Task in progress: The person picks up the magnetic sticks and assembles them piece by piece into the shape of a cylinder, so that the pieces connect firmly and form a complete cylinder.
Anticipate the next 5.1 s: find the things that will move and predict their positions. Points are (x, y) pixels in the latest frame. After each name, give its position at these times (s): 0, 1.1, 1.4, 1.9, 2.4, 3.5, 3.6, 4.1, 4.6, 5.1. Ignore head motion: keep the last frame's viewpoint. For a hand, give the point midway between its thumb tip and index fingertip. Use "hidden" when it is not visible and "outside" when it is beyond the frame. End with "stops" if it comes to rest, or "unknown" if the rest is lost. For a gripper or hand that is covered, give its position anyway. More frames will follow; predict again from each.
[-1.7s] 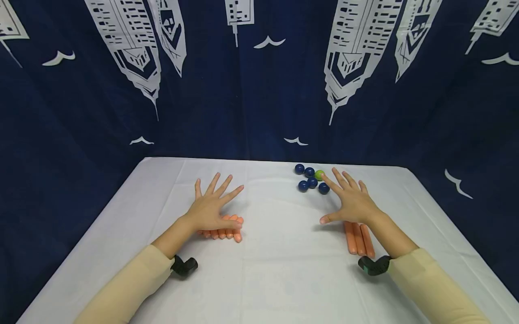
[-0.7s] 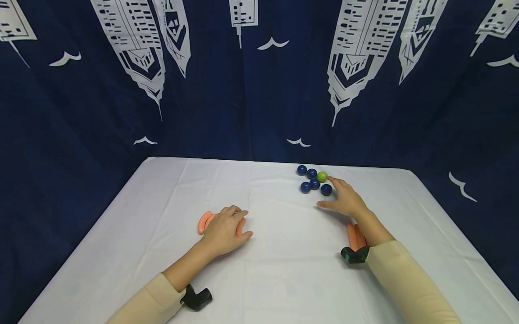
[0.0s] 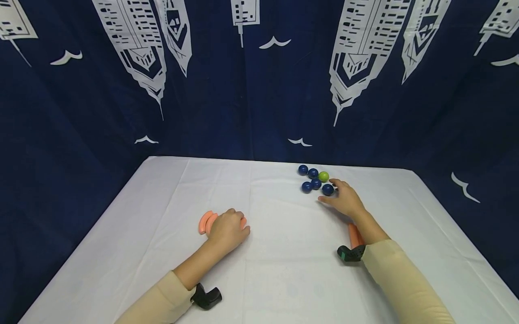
curved pink magnetic stick: (243, 222) (250, 226) (249, 226) (254, 223) (261, 216) (276, 207) (278, 206) (279, 206) stops
blue magnetic ball: (328, 190) (328, 189) (328, 189) (330, 188) (330, 190) (309, 200) (306, 200) (301, 201) (296, 206) (296, 209)
left hand: (250, 226) (251, 232) (251, 232) (256, 229) (265, 220) (282, 209) (284, 207) (286, 207) stops
right hand: (331, 189) (332, 188) (332, 189) (334, 187) (334, 190) (312, 199) (309, 200) (304, 202) (299, 206) (298, 208)

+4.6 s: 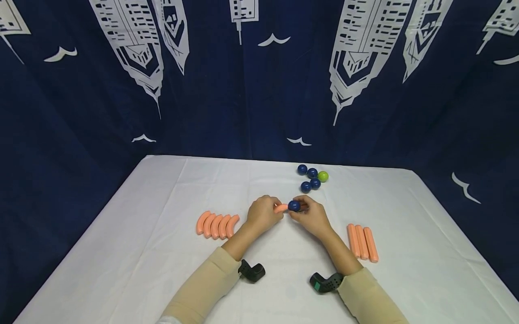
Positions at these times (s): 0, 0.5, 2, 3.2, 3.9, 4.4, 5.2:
curved pink magnetic stick: (230, 225) (230, 225) (230, 225) hidden (235, 219) (238, 222) (243, 235)
blue magnetic ball: (294, 206) (295, 209) (291, 217) stops
left hand: (286, 210) (287, 210) (283, 204) (256, 205) (243, 216) (245, 220) (255, 225)

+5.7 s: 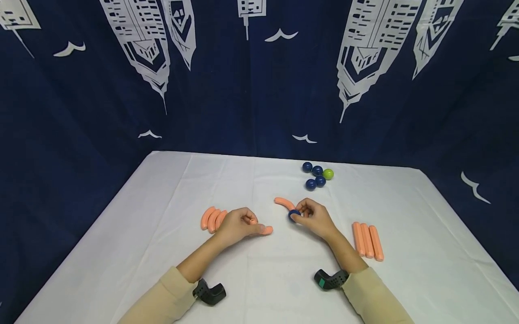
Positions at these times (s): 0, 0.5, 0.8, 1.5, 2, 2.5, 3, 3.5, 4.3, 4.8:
curved pink magnetic stick: (285, 202) (286, 202) (286, 202) (285, 202) (285, 202) (277, 203) (276, 204) (272, 209) (272, 215) (276, 226)
curved pink magnetic stick: (260, 229) (272, 239) (279, 235) (285, 228) (286, 228) (287, 230) (288, 230) (294, 230) (302, 221) (302, 212)
blue magnetic ball: (294, 215) (294, 215) (295, 215) (294, 215) (295, 215) (292, 211) (291, 211) (290, 211) (287, 208) (286, 211)
left hand: (266, 226) (274, 237) (281, 233) (286, 226) (287, 227) (287, 226) (278, 208) (277, 210) (277, 212) (280, 215)

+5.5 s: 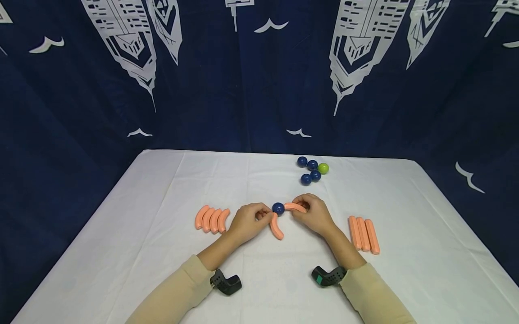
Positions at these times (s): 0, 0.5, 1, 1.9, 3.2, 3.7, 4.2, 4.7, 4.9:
curved pink magnetic stick: (296, 207) (288, 208) (286, 208) stops
blue magnetic ball: (278, 209) (272, 213) stops
right hand: (298, 208) (294, 206) (295, 206) (301, 195) (334, 166) (330, 168) (331, 168) (336, 166) (337, 167)

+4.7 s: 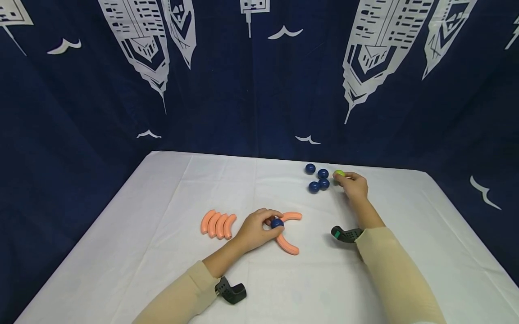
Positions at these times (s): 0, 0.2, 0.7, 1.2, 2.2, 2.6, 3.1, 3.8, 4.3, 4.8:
green magnetic ball: (339, 175) (342, 176) (342, 180) (335, 188) (312, 206) (311, 210) (308, 216) (307, 217) (306, 215) (304, 214)
right hand: (345, 174) (346, 175) (347, 179) (340, 187) (317, 204) (315, 209) (311, 215) stops

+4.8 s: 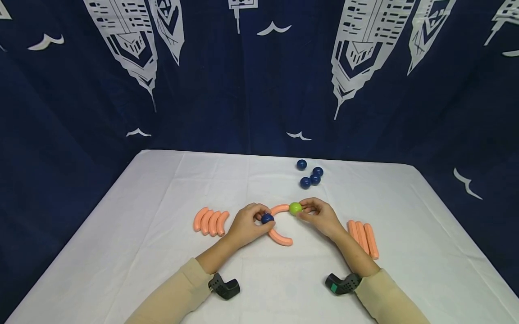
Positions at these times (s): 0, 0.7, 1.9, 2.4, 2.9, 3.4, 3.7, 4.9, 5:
blue magnetic ball: (305, 183) (305, 183) (305, 183) (305, 184) (308, 186) (308, 190) (306, 193) (300, 230) (299, 232)
right hand: (304, 209) (310, 198) (312, 181) (311, 184) (314, 185) (314, 190) (313, 193) (304, 231) (304, 233)

